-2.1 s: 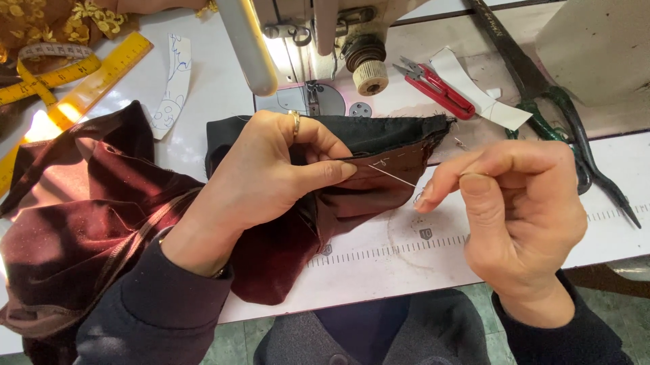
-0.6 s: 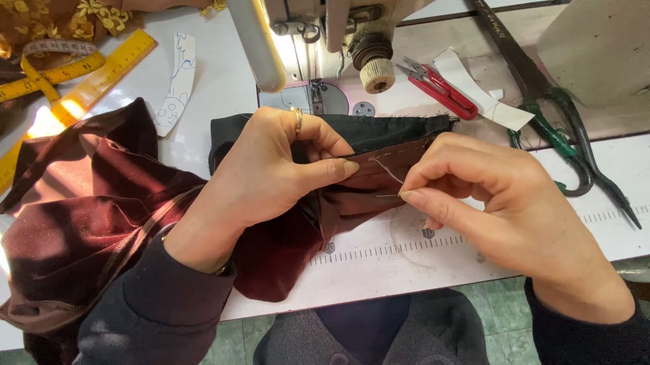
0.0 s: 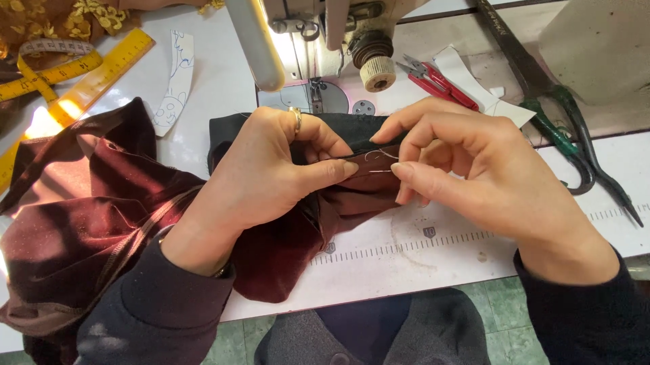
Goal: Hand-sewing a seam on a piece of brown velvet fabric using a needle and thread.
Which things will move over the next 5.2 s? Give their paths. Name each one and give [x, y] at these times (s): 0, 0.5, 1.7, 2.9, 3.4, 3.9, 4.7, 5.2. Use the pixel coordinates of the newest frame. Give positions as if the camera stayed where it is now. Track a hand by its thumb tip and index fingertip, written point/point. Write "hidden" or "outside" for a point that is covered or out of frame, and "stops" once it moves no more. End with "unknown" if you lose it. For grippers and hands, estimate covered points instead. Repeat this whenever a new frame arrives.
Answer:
sewing needle with white thread: [384, 171] [384, 179] [378, 159] [383, 162] [386, 169] [385, 170] [383, 171] [373, 170]
left hand: [355, 165]/[347, 173] [354, 168]/[347, 175] [357, 172]/[349, 177] [358, 173]/[352, 178] [358, 177]/[351, 183] [360, 183]/[355, 186] [362, 186]/[357, 188] [361, 182]/[360, 182]
right hand: [401, 168]/[407, 181] [398, 177]/[405, 183] [384, 161]/[399, 181] [391, 164]/[397, 176] [399, 165]/[401, 181] [394, 165]/[400, 181] [388, 164]/[382, 174] [384, 169]/[384, 182]

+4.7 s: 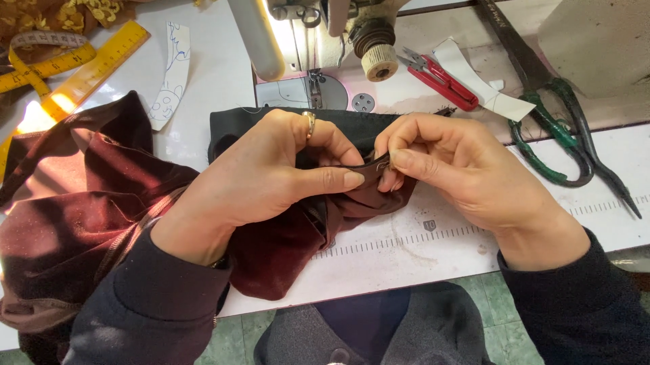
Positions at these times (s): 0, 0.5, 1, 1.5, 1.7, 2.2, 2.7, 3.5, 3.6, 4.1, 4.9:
sewing needle with white thread: [385, 161] [375, 160] [366, 161] [369, 168] [361, 167] [381, 161] [399, 154] [481, 187] [491, 210] [397, 193] [376, 158]
left hand: [364, 177]/[359, 179] [363, 173]/[362, 173] [361, 164]/[358, 171] [360, 166]/[354, 171] [358, 165]/[354, 167] [359, 163]/[354, 171] [358, 163]/[352, 171] [359, 163]/[350, 172] [359, 164]/[350, 171] [358, 166]/[352, 174] [357, 164]/[346, 171]
right hand: [390, 154]/[383, 165] [386, 160]/[386, 173] [381, 161]/[373, 154] [385, 164]/[381, 166] [379, 160]/[376, 167] [386, 160]/[392, 160] [411, 151]/[413, 152] [489, 186]/[492, 182] [510, 206]/[504, 210] [408, 188]/[413, 197] [389, 158]/[398, 169]

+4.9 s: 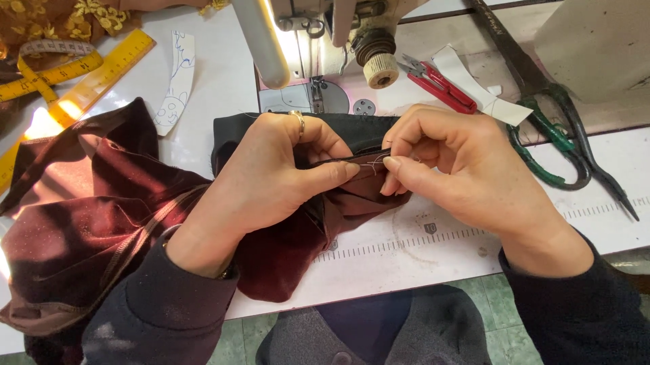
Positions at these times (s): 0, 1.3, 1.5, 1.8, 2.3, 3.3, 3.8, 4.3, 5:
brown velvet garment with dark lining: [278, 245] [270, 258] [270, 260] [280, 251] [333, 226] [280, 228] [276, 222] [281, 220] [284, 223]
sewing needle with white thread: [377, 162] [378, 166] [384, 157] [384, 156] [387, 143] [410, 158] [379, 147] [373, 141] hidden
left hand: [358, 167]/[348, 175] [326, 203]/[310, 159] [321, 220]/[302, 151] [271, 195]/[301, 170] [331, 204]/[314, 158] [316, 143]/[371, 147] [323, 131]/[337, 151] [330, 137]/[323, 142] [335, 146]/[323, 143]
right hand: [390, 162]/[399, 173] [359, 164]/[366, 169] [365, 159]/[377, 167] [378, 138]/[389, 147] [384, 139]/[390, 147] [405, 138]/[409, 144] [371, 131]/[374, 136] [371, 121]/[370, 121] [377, 141]/[366, 117]

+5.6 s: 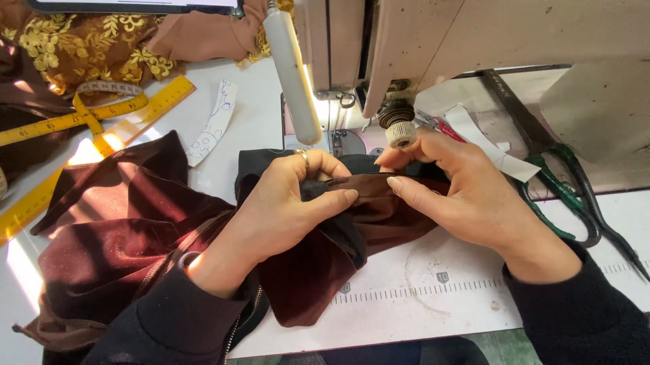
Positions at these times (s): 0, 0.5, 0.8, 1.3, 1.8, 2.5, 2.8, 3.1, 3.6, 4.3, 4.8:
brown velvet garment with dark lining: [300, 264] [296, 266] [298, 269] [304, 268] [293, 259] [281, 253] stops
blue-handled seam ripper: hidden hidden [543, 251] [510, 219] [449, 203] [337, 173] [377, 194] [375, 197] [373, 197] [376, 196] [378, 196]
left hand: [351, 190]/[347, 190] [342, 188]/[345, 190] [345, 190]/[345, 191] [344, 191]/[350, 174] [321, 169]/[325, 166] [321, 174]/[316, 173] [309, 162]/[314, 180] stops
right hand: [395, 180]/[386, 168] [399, 170]/[392, 156] [396, 196]/[382, 190] [509, 228]/[492, 202] [386, 279]/[356, 263] [349, 171]/[328, 165] [347, 175]/[328, 165] [344, 180]/[328, 165] [344, 183]/[328, 165] [347, 183]/[328, 168] [349, 183]/[329, 168]

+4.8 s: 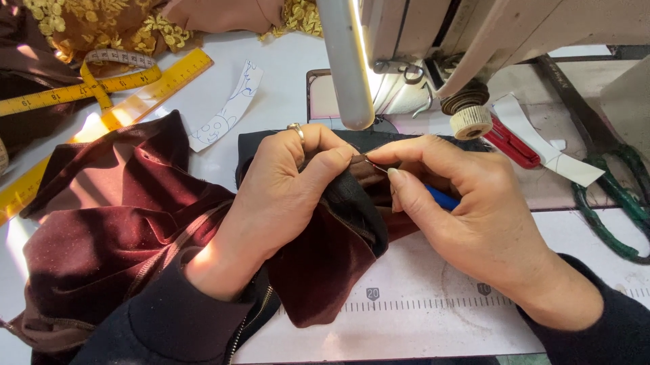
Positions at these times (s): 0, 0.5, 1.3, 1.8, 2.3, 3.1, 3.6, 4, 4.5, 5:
left hand: [343, 151]/[347, 174] [345, 149]/[350, 171] [359, 149]/[353, 171] [353, 157]/[355, 172] [353, 159]/[355, 174] [354, 156]/[353, 175] [354, 156]/[355, 175] [356, 156]/[355, 176] [357, 159]/[356, 180] [361, 158]/[360, 177]

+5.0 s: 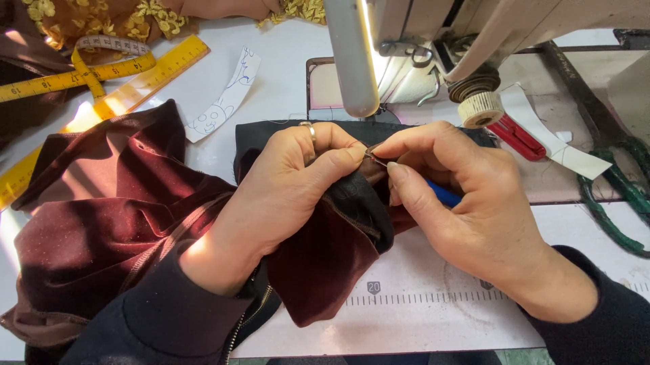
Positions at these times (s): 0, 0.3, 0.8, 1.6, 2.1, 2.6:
brown velvet garment with dark lining: [313, 253] [315, 254] [316, 254] [316, 255] [317, 259] [318, 274]
blue-handled seam ripper: [440, 192] [463, 200] [441, 196] [442, 193] [444, 172] [463, 189]
left hand: [363, 149]/[362, 168] [356, 149]/[355, 169] [355, 144]/[353, 168] [353, 144]/[349, 169] [366, 152]/[359, 175] [387, 180]/[385, 203]
right hand: [397, 171]/[382, 154] [411, 167]/[392, 154] [399, 174]/[378, 158] [398, 168]/[374, 152] [402, 167]/[387, 137] [411, 200]/[413, 204]

